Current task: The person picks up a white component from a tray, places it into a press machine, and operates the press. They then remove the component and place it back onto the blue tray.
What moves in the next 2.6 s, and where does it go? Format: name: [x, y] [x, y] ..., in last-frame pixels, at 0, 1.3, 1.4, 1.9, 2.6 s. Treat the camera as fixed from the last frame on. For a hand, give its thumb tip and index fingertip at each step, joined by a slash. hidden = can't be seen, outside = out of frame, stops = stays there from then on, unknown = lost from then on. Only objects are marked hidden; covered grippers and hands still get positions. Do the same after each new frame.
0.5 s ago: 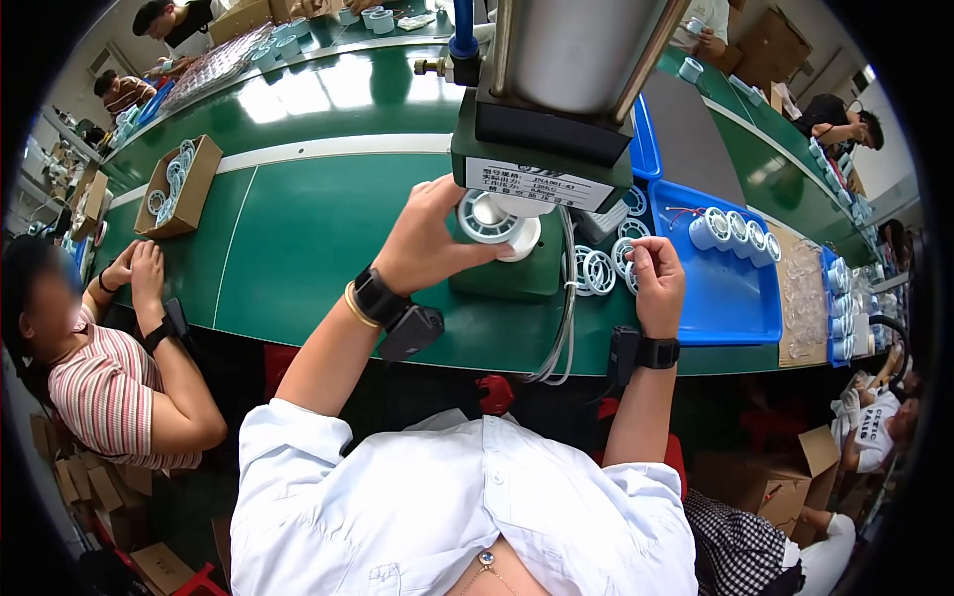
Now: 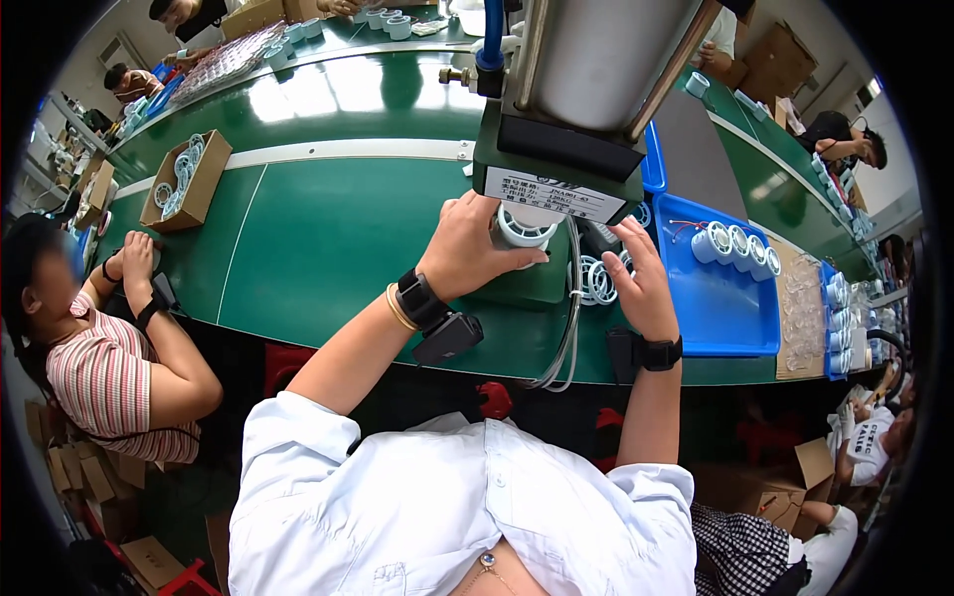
white cylindrical component with spoked top: [525, 226] [741, 276] [749, 282] [771, 298] [771, 298]
right hand: [609, 252]/[614, 225] [720, 273]/[743, 258] [731, 280]/[755, 268] [724, 276]/[739, 269] [623, 234]/[616, 236]

